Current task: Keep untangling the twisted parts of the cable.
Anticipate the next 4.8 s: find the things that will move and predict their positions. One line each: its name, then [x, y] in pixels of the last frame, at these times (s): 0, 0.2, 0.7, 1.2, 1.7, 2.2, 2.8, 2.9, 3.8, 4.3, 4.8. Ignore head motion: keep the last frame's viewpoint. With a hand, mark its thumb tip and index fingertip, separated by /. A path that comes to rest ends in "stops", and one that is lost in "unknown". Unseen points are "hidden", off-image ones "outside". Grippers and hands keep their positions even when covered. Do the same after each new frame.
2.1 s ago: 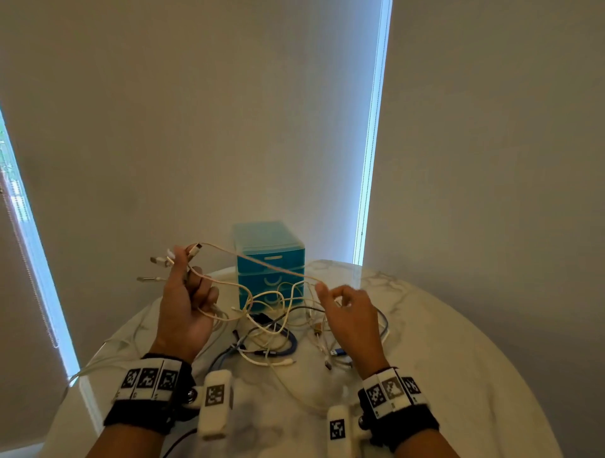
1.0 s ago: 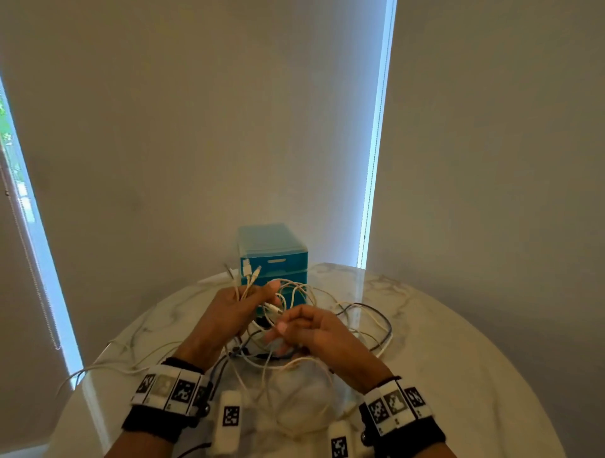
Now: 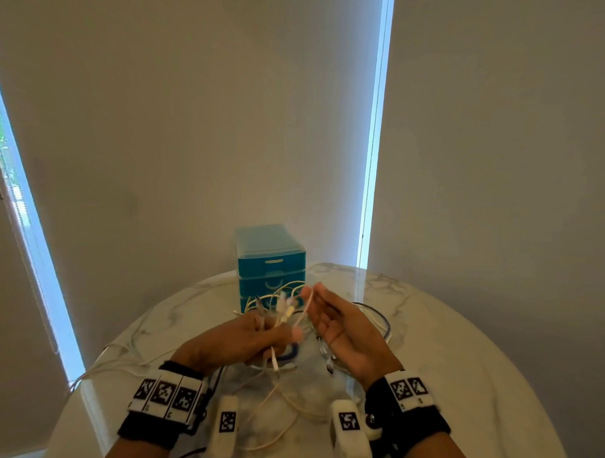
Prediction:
bunch of white cables: [279, 323] [290, 338] [270, 313] [255, 293] [191, 277] [132, 261] [201, 276] [221, 280] [282, 296] [283, 301] [253, 291]
left hand: [302, 332]/[276, 354] [306, 364]/[276, 377] [284, 303]/[284, 329] [264, 275]/[257, 305] [184, 259]/[211, 279] [108, 249]/[150, 272] [191, 259]/[218, 271] [217, 265]/[241, 279] [285, 302]/[297, 300] [289, 309]/[288, 336] [200, 262]/[180, 300]
right hand: [322, 287]/[309, 287] [345, 274]/[330, 278] [360, 277]/[357, 268] [287, 290]/[286, 286] [351, 262]/[346, 268] [252, 148]/[264, 145] [267, 281]/[250, 297] [278, 291]/[263, 300] [287, 289]/[268, 286] [293, 287]/[271, 301] [314, 266]/[308, 274]

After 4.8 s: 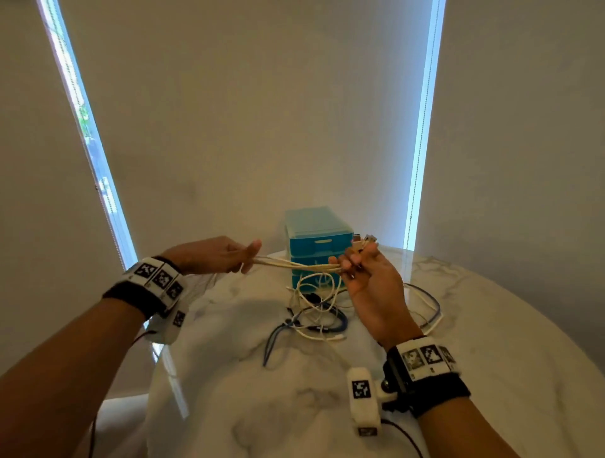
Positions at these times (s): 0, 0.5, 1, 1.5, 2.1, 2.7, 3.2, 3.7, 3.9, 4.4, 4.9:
bunch of white cables: [307, 266] [344, 267] [272, 242] [308, 258] [272, 258] [333, 290] [298, 262] [309, 289] [293, 268] [300, 260] [272, 258]
dark cable: [321, 327] [321, 327] [321, 327] [360, 305] [338, 311] stops
left hand: [261, 240]/[244, 273] [339, 242]/[342, 279] [288, 218]/[288, 250] [329, 248]/[332, 268] [290, 247]/[295, 245] [352, 302]/[351, 304] [322, 264]/[326, 261] [324, 308]/[325, 298] [309, 268]/[311, 268] [326, 258]/[327, 259] [297, 242]/[298, 243]
right hand: [364, 245]/[359, 252] [352, 253]/[336, 250] [295, 304]/[292, 316] [415, 255]/[423, 245] [366, 313]/[358, 299] [394, 256]/[373, 258] [334, 298]/[335, 282] [418, 246]/[411, 242] [437, 242]/[430, 236] [344, 286]/[348, 272] [326, 306]/[324, 291]

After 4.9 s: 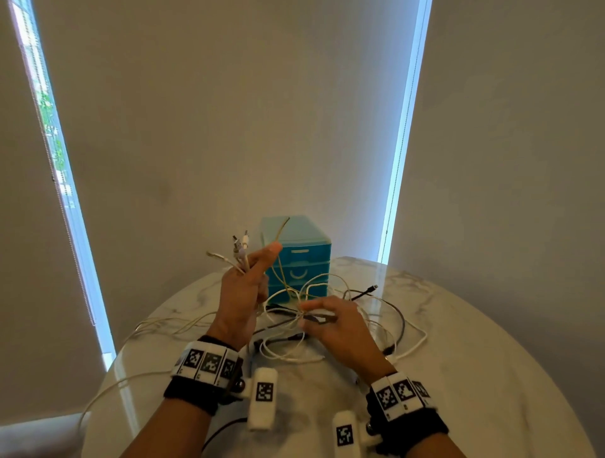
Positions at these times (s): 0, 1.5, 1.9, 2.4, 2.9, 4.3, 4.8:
bunch of white cables: [246, 266] [263, 271] [281, 282] [288, 282] [294, 288] [209, 256] [225, 258]
left hand: [274, 250]/[275, 251] [292, 262]/[297, 262] [307, 277]/[309, 287] [300, 263]/[319, 291] [314, 291]/[309, 311] [208, 238]/[223, 252] [233, 246]/[243, 261]
right hand: [300, 320]/[299, 304] [294, 320]/[296, 304] [387, 269]/[380, 264] [364, 270]/[352, 265] [329, 279]/[332, 276] [415, 282]/[403, 272] [422, 271]/[398, 269]

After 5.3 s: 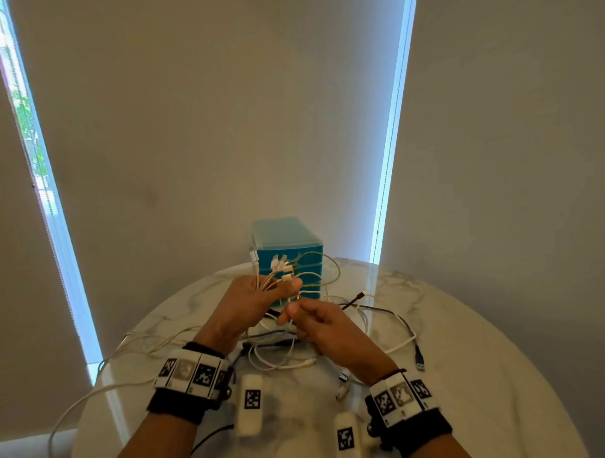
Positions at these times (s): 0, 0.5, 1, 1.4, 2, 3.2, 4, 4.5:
bunch of white cables: [272, 279] [281, 316] [203, 253] [122, 249] [233, 246] [304, 313] [275, 281] [280, 288]
left hand: [299, 278]/[294, 295] [303, 337]/[291, 346] [218, 242]/[224, 267] [133, 251]/[143, 257] [231, 250]/[251, 263] [322, 324]/[328, 328] [303, 289]/[301, 297] [301, 288]/[302, 303]
right hand: [294, 305]/[283, 321] [397, 265]/[382, 259] [386, 251]/[395, 230] [280, 187]/[274, 176] [312, 299]/[306, 293] [364, 281]/[352, 277] [296, 322]/[288, 321] [357, 281]/[340, 291]

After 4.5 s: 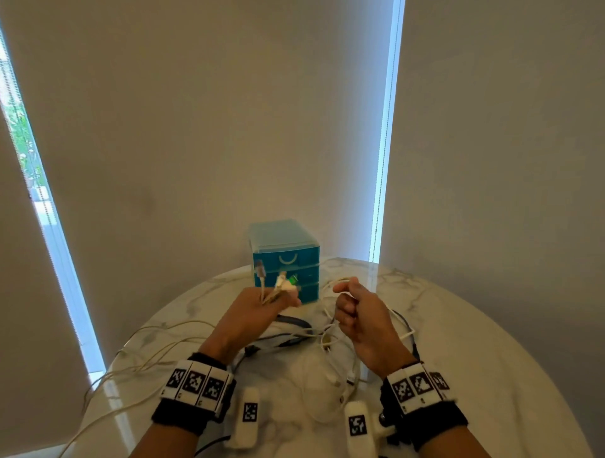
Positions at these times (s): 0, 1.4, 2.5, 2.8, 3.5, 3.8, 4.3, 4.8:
bunch of white cables: [276, 291] [247, 290] [243, 275] [208, 264] [247, 268] [281, 280] [236, 260] [194, 264]
left hand: [296, 290]/[298, 305] [244, 263]/[266, 295] [244, 263]/[261, 291] [198, 251]/[228, 269] [276, 261]/[278, 271] [312, 294]/[306, 294] [261, 256]/[263, 268] [222, 261]/[224, 259]
right hand: [353, 282]/[336, 292] [286, 303]/[276, 329] [348, 280]/[358, 305] [329, 289]/[343, 307] [345, 277]/[341, 267] [337, 277]/[332, 265] [352, 267]/[342, 254] [357, 297]/[358, 280]

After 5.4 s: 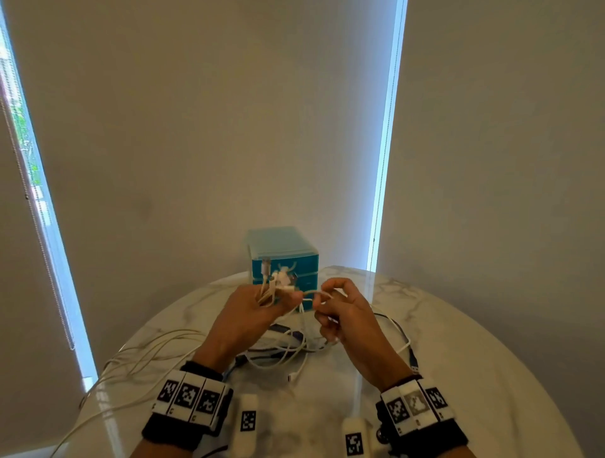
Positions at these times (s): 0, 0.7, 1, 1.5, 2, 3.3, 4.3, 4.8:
bunch of white cables: [274, 288] [145, 267] [92, 277] [113, 270] [119, 272] [108, 276] [78, 282] [234, 278]
left hand: [299, 291]/[300, 294] [150, 242]/[175, 266] [100, 256]/[127, 280] [124, 252]/[149, 276] [118, 259]/[146, 281] [116, 258]/[144, 278] [88, 264]/[111, 272] [264, 278]/[261, 272]
right hand: [321, 308]/[318, 296] [420, 274]/[417, 259] [391, 229]/[391, 223] [247, 325]/[257, 313] [238, 348]/[241, 343] [282, 285]/[309, 299] [406, 248]/[396, 253] [347, 230]/[332, 231]

